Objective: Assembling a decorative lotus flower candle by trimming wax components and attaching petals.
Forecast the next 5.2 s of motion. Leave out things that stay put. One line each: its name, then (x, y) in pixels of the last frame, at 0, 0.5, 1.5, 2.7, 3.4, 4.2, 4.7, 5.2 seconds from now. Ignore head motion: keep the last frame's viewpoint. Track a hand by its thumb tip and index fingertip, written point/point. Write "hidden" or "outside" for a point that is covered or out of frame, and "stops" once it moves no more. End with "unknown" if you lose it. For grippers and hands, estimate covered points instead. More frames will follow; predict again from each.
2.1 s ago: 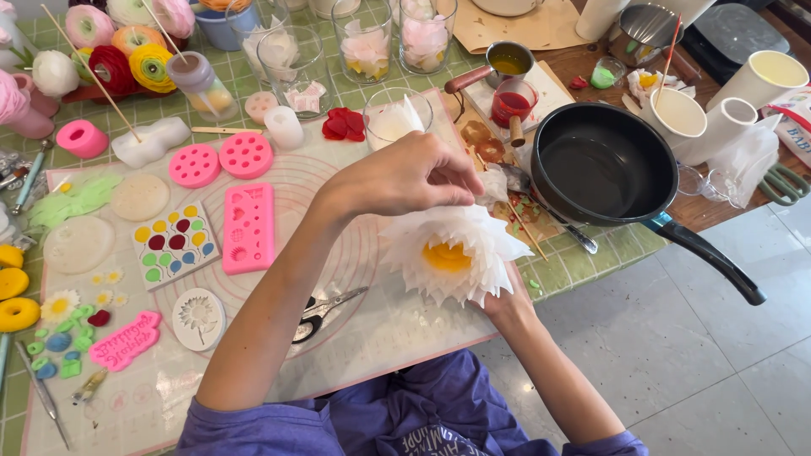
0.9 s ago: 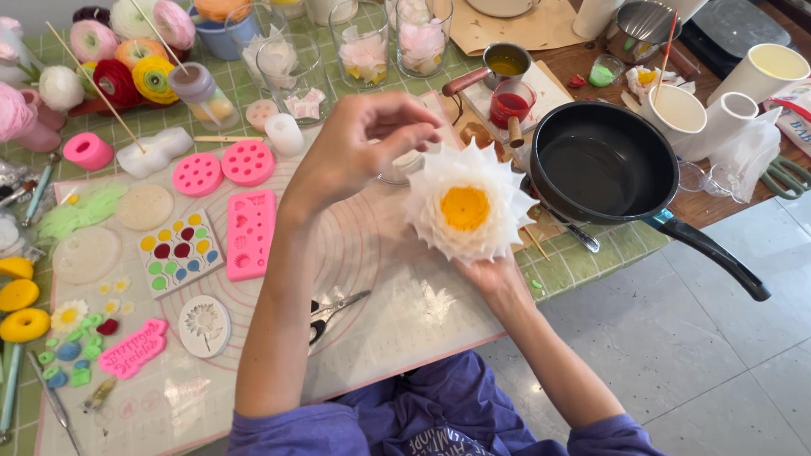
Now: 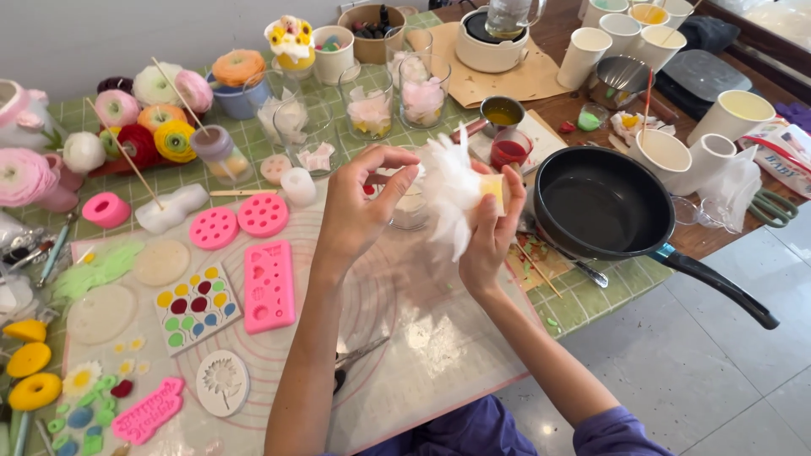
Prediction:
white lotus candle with yellow center: (456, 195) (457, 203) (455, 206) (455, 240) (472, 256) (472, 281) (461, 291) (453, 283)
white wax petal: (409, 172) (411, 183) (414, 184) (455, 207) (459, 230) (467, 222) (457, 228) (448, 227)
left hand: (413, 171)/(415, 161) (430, 197)/(421, 197) (421, 210)/(424, 201) (442, 205)/(453, 194) (454, 231)/(461, 225) (454, 217)/(465, 207) (461, 209)/(464, 218) (455, 209)/(454, 223)
right hand: (491, 196)/(504, 168) (474, 214)/(504, 189) (477, 212)/(501, 189) (473, 212)/(471, 185) (489, 216)/(471, 198) (494, 241)/(474, 242) (490, 250)/(470, 253) (500, 290)/(481, 292)

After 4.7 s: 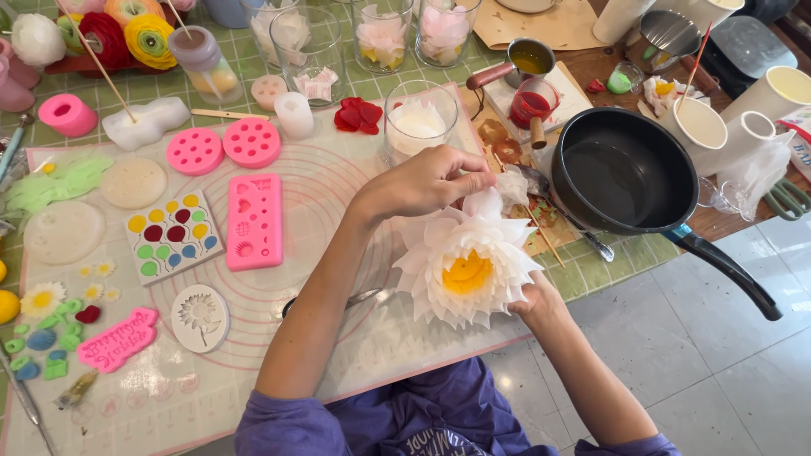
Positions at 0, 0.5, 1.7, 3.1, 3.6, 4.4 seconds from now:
white lotus candle with yellow center: (466, 266) (458, 255) (452, 259) (453, 261) (459, 269) (482, 275)
white wax petal: (482, 203) (470, 199) (465, 205) (470, 205) (575, 168) (571, 200)
left hand: (491, 182)/(491, 192) (482, 180)/(477, 196) (478, 181)/(454, 206) (477, 189)/(467, 202) (575, 157)/(575, 151) (569, 187)/(577, 191)
right hand: (503, 227)/(481, 228) (506, 269)/(486, 269) (526, 281)/(505, 282) (491, 237)/(472, 235) (490, 239)/(471, 233) (495, 243)/(475, 235)

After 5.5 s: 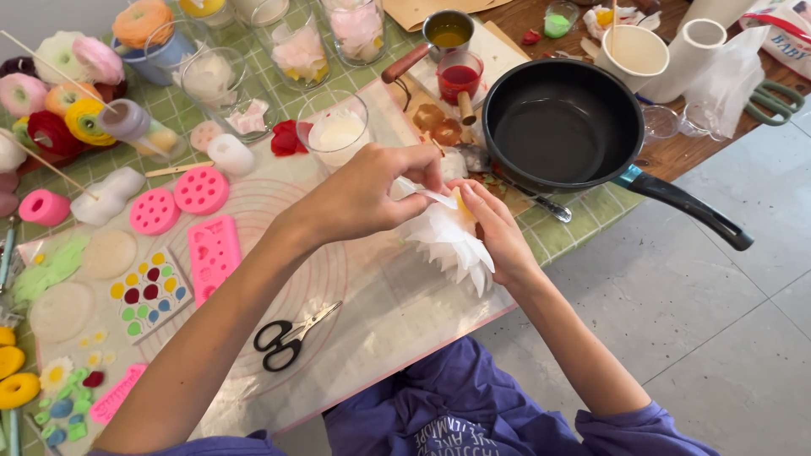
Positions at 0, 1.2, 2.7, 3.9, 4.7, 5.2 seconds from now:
white lotus candle with yellow center: (450, 234) (438, 255) (457, 219) (455, 197) (441, 214) (417, 234)
white wax petal: (433, 196) (443, 217) (439, 166) hidden hidden hidden
left hand: (429, 198)/(431, 185) (437, 218)/(433, 203) (468, 143)/(449, 155) (435, 247)/(399, 161) (408, 255)/(361, 171) (412, 250)/(406, 209)
right hand: (468, 188)/(446, 187) (457, 204)/(433, 201) (473, 190)/(452, 180) (429, 229)/(417, 194) (455, 197)/(434, 179) (435, 189)/(424, 183)

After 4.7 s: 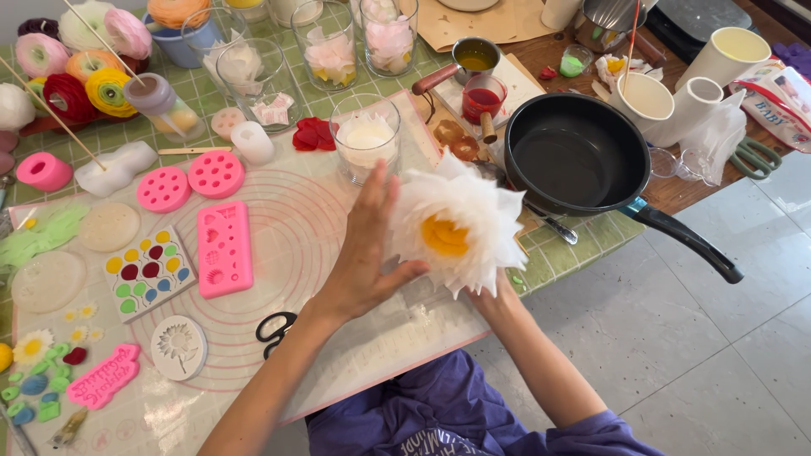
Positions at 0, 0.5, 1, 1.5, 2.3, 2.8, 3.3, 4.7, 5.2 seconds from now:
white lotus candle with yellow center: (454, 228) (436, 244) (431, 238) (431, 239) (428, 245) (430, 247) (430, 249) (436, 235) (423, 245)
left hand: (429, 262)/(396, 177) (448, 255)/(443, 216) (441, 232)/(428, 212) (446, 237)/(429, 216) (445, 219)/(424, 212) (447, 218)/(430, 212) (447, 211)/(419, 219) (431, 173)/(441, 165) (419, 183)/(429, 173)
right hand: (470, 214)/(450, 194) (459, 203)/(448, 196) (447, 190)/(444, 183) (444, 189)/(442, 181) (442, 190)/(440, 183) (448, 188)/(439, 185) (444, 189)/(436, 186) (455, 204)/(427, 199) (452, 215)/(432, 205)

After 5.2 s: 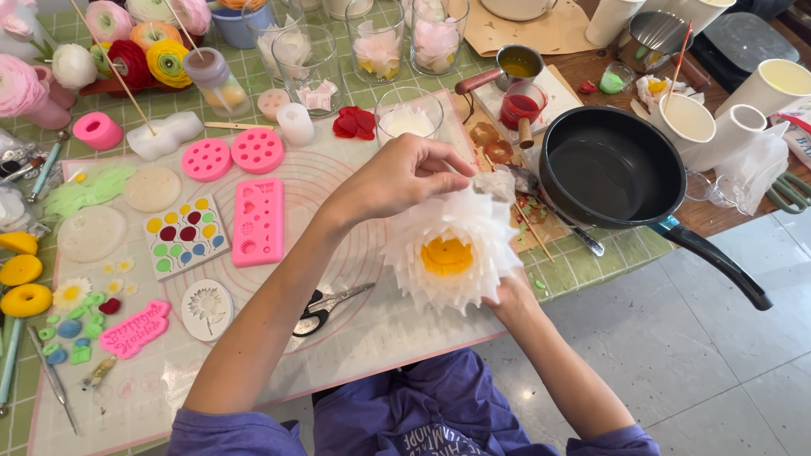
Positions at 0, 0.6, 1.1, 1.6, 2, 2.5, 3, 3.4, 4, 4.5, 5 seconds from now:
white lotus candle with yellow center: (450, 250) (465, 242) (454, 242) (449, 245) (466, 248) (780, 148) outside outside outside outside outside
left hand: (460, 186)/(470, 177) (387, 113)/(394, 106) (404, 137)/(420, 133) (404, 146)/(409, 131) (414, 128)/(413, 115) (495, 9)/(502, 8) (519, 49)/(513, 53) (521, 43)/(512, 43) (520, 36)/(515, 25) outside outside
right hand: (482, 223)/(462, 211) (486, 215)/(463, 208) (491, 227)/(474, 216) (487, 223)/(465, 214) (496, 228)/(473, 221) outside/(759, 154) outside (793, 153)/outside (808, 153)/outside outside outside

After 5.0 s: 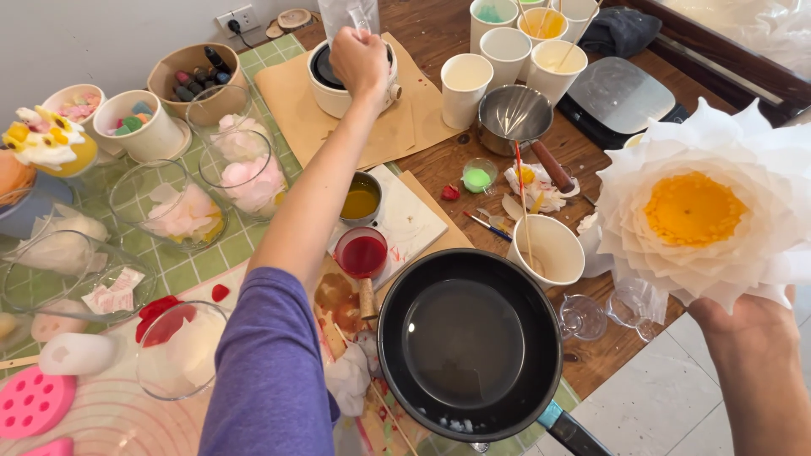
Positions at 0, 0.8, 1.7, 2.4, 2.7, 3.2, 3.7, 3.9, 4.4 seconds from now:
white lotus candle with yellow center: (699, 208) (701, 209) hidden (674, 286) (583, 357) (381, 408) outside (319, 369) (342, 348)
clear plastic pitcher: (348, 20) (412, 53) (437, 180) (418, 199) (408, 226) stops
white wax petal: hidden hidden hidden hidden hidden hidden (211, 261) (183, 262) (222, 239)
left hand: (373, 30)/(371, 42) (384, 36)/(372, 59) (431, 188)/(415, 204) (427, 198)/(409, 216) (288, 216)/(291, 214) (295, 275)/(282, 264) (214, 244)/(206, 246) (173, 229)/(181, 236) (219, 234)/(225, 231)
right hand: (766, 219)/(732, 195) (773, 234)/(736, 199) unknown

